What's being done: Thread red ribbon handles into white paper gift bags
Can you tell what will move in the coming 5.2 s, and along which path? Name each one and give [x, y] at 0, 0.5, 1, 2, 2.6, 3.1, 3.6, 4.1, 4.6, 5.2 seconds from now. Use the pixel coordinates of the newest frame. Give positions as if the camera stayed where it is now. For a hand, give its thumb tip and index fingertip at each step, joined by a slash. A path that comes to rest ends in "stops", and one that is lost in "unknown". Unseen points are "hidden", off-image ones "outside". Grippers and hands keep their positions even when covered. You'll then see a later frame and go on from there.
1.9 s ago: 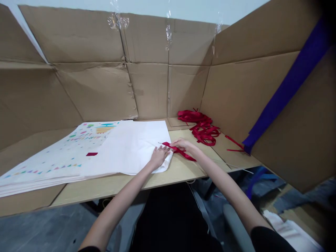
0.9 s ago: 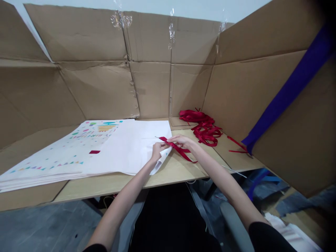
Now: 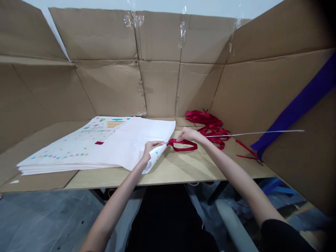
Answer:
white gift bag: [139, 142] [140, 142] [140, 143] [140, 143] [140, 143] [141, 143] [154, 147] [152, 147] [151, 147] [154, 145]
red ribbon: [182, 145] [184, 148] [185, 150] [187, 149] [185, 149] [180, 148] [200, 150] [197, 150] [196, 151] [202, 152]
thin metal threading rod: [234, 135] [223, 137] [214, 148] [201, 154] [188, 151] [165, 149] [181, 153] [172, 153] [172, 153] [174, 150]
left hand: [164, 145]/[164, 143] [170, 147]/[171, 146] [171, 156]/[171, 148] [175, 162]/[176, 154] [177, 163]/[177, 154] [176, 160]/[176, 152] [200, 163]/[197, 155] [197, 163]/[194, 155] [183, 154]/[184, 153] [185, 149]/[186, 151]
right hand: [178, 142]/[178, 142] [178, 146]/[177, 147] [178, 150]/[177, 151] [215, 155]/[213, 156] [202, 150]/[199, 153] [184, 149]/[180, 152] [203, 151]/[201, 153] [200, 145]/[197, 146] [203, 156]/[198, 152] [208, 159]/[210, 155]

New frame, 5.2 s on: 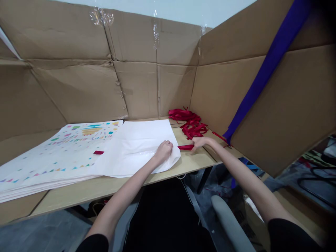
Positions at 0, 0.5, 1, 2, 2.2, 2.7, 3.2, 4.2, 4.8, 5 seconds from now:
white gift bag: [140, 148] [141, 146] [144, 146] [156, 147] [159, 147] [162, 147] [162, 143] stops
red ribbon: [186, 147] [184, 150] [182, 149] [194, 145] [195, 145] [196, 144] [126, 154] [124, 150] stops
left hand: [171, 147]/[172, 148] [167, 156]/[165, 147] [167, 156]/[164, 147] [185, 153]/[178, 145] [189, 152]/[181, 145] [142, 147]/[143, 147] [130, 154]/[129, 155] [123, 154]/[126, 152] [123, 149]/[125, 150] [125, 146]/[126, 147]
right hand: [192, 153]/[193, 148] [203, 150]/[201, 149] [195, 147]/[192, 148] [202, 141]/[198, 141] [197, 143]/[193, 142] [181, 152]/[179, 146] [181, 149]/[179, 144] stops

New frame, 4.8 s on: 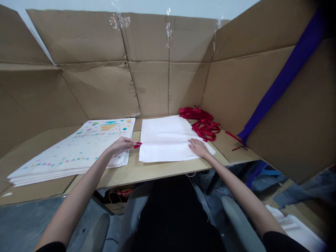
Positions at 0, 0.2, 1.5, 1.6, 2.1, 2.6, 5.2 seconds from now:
thin metal threading rod: [168, 143] [167, 143] [40, 139] [81, 142] [98, 145] stops
left hand: [136, 144]/[137, 145] [137, 141]/[138, 143] [38, 143]/[29, 139] [57, 147]/[53, 145] [140, 153]/[140, 152] [140, 152]/[139, 152] [127, 148]/[128, 147]

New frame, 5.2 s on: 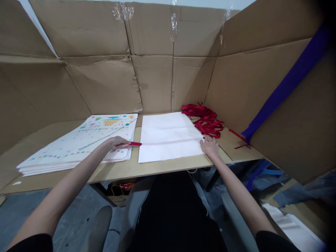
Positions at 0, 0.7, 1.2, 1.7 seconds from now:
red ribbon: [135, 143] [134, 141] [134, 139] [149, 125]
right hand: [202, 140]/[206, 136] [202, 140]/[205, 136] [202, 140]/[205, 138] [194, 142]/[193, 138]

